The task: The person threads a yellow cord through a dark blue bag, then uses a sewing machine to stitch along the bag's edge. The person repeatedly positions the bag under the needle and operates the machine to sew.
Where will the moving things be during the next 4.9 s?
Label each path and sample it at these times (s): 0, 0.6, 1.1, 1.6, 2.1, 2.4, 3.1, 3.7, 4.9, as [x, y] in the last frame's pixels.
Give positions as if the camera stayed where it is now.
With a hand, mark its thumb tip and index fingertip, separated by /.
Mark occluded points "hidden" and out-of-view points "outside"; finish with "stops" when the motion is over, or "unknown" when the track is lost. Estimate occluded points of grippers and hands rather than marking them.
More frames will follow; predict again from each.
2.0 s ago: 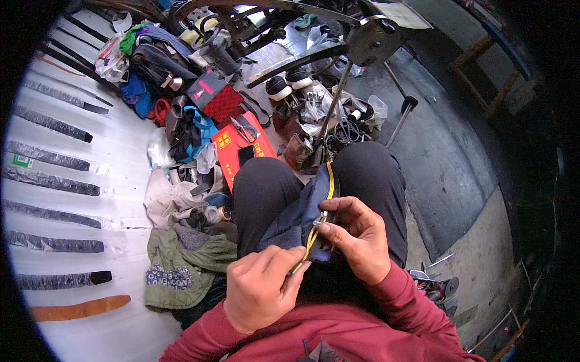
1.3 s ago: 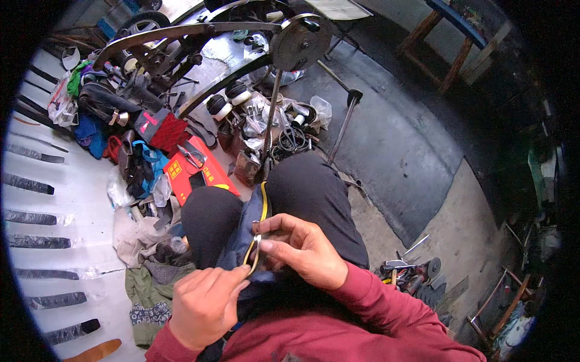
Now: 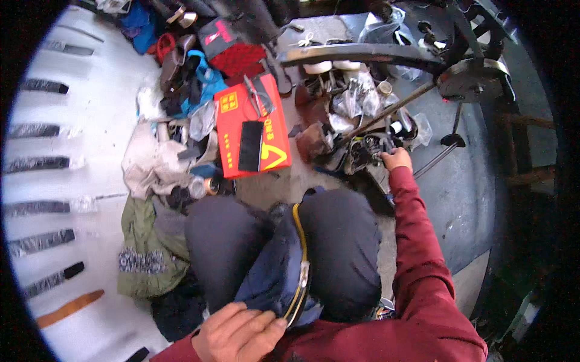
large black-handled scissors: [384, 148] [377, 337] [343, 357] [323, 355] [319, 356] [319, 359] [320, 358] [321, 357] [385, 160]
silver zipper slider: [304, 271] [314, 263] [310, 265] [313, 264] [315, 262] [315, 263] [313, 264] [315, 262] [288, 276]
left hand: [277, 328]/[282, 324] [284, 354]/[285, 351] [278, 356]/[280, 358] [282, 356]/[284, 355] [273, 352]/[283, 355] [272, 352]/[278, 354] [273, 355]/[274, 353] [275, 356]/[274, 356] [188, 258]/[193, 240]
right hand: [380, 153]/[392, 156] [390, 350]/[364, 344] outside outside outside outside outside outside [377, 175]/[389, 176]

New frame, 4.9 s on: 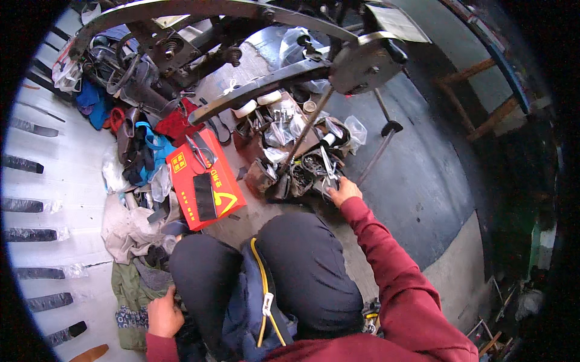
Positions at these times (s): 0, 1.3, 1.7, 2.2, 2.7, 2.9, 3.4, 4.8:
dark blue bag with yellow zipper: [259, 303] [284, 306] [275, 305] [276, 305] [279, 308] [277, 307] [280, 295] [283, 291]
large black-handled scissors: [330, 172] [315, 157] stops
silver zipper slider: [267, 303] hidden hidden hidden hidden hidden [309, 286] [301, 287]
left hand: [173, 305]/[174, 289] [299, 275]/[298, 265] [291, 275]/[291, 263] [275, 279]/[289, 267] [288, 282]/[288, 274] [285, 286]/[293, 280] [273, 332]/[272, 322] [280, 326]/[283, 327]
right hand: [326, 189]/[339, 185] [301, 299]/[303, 280] [289, 295]/[294, 280] [284, 290]/[288, 288] [291, 357]/[295, 350] [306, 356]/[306, 350] [303, 325]/[306, 328] [297, 325]/[296, 326]

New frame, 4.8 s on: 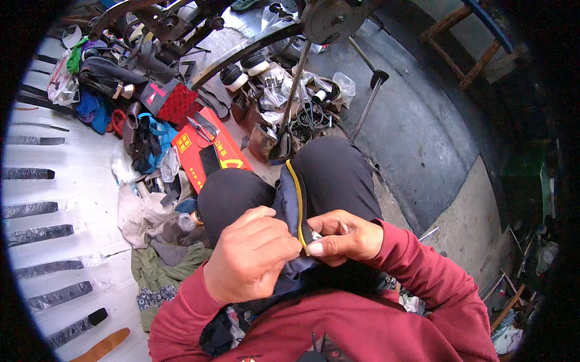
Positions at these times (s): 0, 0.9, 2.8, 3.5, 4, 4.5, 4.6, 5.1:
dark blue bag with yellow zipper: [293, 226] [296, 244] [288, 254] [277, 229] [234, 209] [243, 230] [244, 235] [253, 256]
silver zipper slider: [315, 236] [346, 223] [302, 247] [342, 142] [234, 156] [226, 164] stops
left hand: [291, 254]/[293, 251] [286, 245]/[301, 238] [286, 242]/[290, 235] [272, 261]/[274, 251] [256, 258]/[250, 246] [280, 292]/[247, 259] [282, 293]/[247, 262] [266, 287]/[241, 278]
right hand: [307, 248]/[308, 253] [343, 225]/[325, 211] [307, 242]/[306, 236] [339, 131]/[341, 134] [237, 160]/[239, 156] [269, 140]/[279, 154] [268, 187]/[281, 198] [267, 260]/[280, 266]

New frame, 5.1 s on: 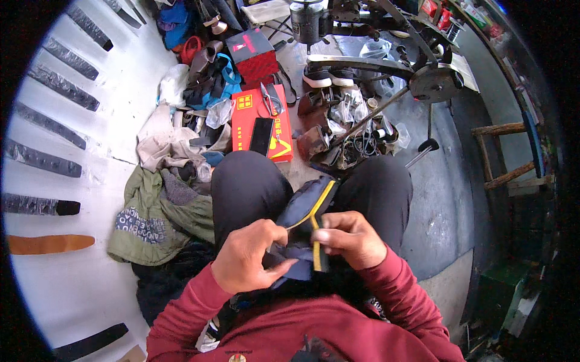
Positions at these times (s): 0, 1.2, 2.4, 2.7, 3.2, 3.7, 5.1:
left hand: [292, 262]/[283, 241] [285, 270]/[280, 262] [266, 251]/[285, 247] [272, 259]/[280, 247] [279, 264]/[276, 252] [278, 263]/[288, 251] [275, 246]/[280, 235]
right hand: [320, 234]/[322, 246] [300, 243]/[303, 257] [333, 253]/[314, 243] [332, 247]/[322, 239] [310, 255]/[313, 248] [311, 264]/[314, 258] [300, 251]/[298, 243]

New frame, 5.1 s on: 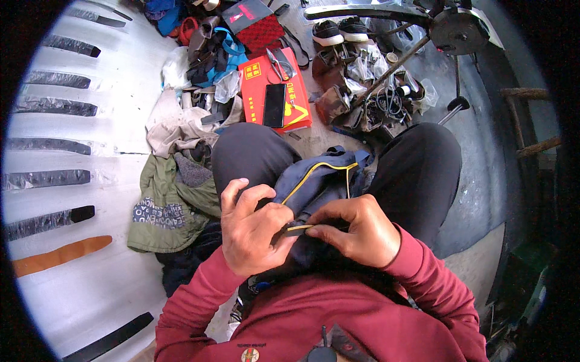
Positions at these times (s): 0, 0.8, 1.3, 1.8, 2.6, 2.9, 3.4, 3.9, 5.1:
dark blue bag with yellow zipper: [317, 195] [314, 190] [312, 191] [321, 214] [317, 212] [314, 217] [315, 212] [317, 220] [305, 213]
left hand: [287, 227]/[289, 218] [292, 224]/[288, 219] [292, 224]/[292, 219] [284, 269]/[283, 260] [307, 246]/[312, 233] [294, 243]/[298, 232] [304, 252]/[304, 240] [298, 250]/[296, 245] [278, 248]/[282, 238]
right hand: [315, 233]/[314, 224] [310, 230]/[311, 218] [311, 214]/[316, 207] [327, 266]/[333, 263] [324, 251]/[324, 245] [319, 249]/[320, 243] [318, 250]/[317, 241] [333, 251]/[334, 233] [328, 232]/[322, 223]

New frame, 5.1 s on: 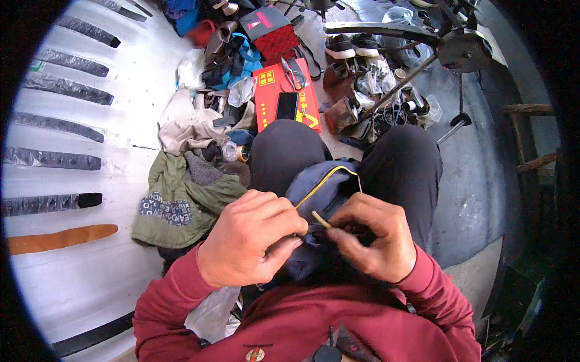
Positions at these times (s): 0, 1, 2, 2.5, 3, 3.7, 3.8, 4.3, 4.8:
dark blue bag with yellow zipper: [319, 210] [328, 206] [329, 202] [326, 209] [329, 204] [332, 207] [333, 205] [331, 204] [335, 207]
left hand: [291, 243]/[297, 232] [311, 250]/[312, 248] [310, 239]/[311, 228] [302, 233]/[302, 228] [313, 235]/[318, 225] [311, 243]/[316, 234] [314, 246]/[319, 238] [306, 246]/[313, 242] [307, 258]/[318, 250]
right hand: [338, 230]/[334, 220] [333, 241]/[335, 232] [329, 246]/[334, 233] [339, 236]/[339, 230] [334, 240]/[335, 232] [341, 250]/[344, 240] [342, 255]/[344, 242] [339, 255]/[336, 237] [359, 245]/[350, 244]

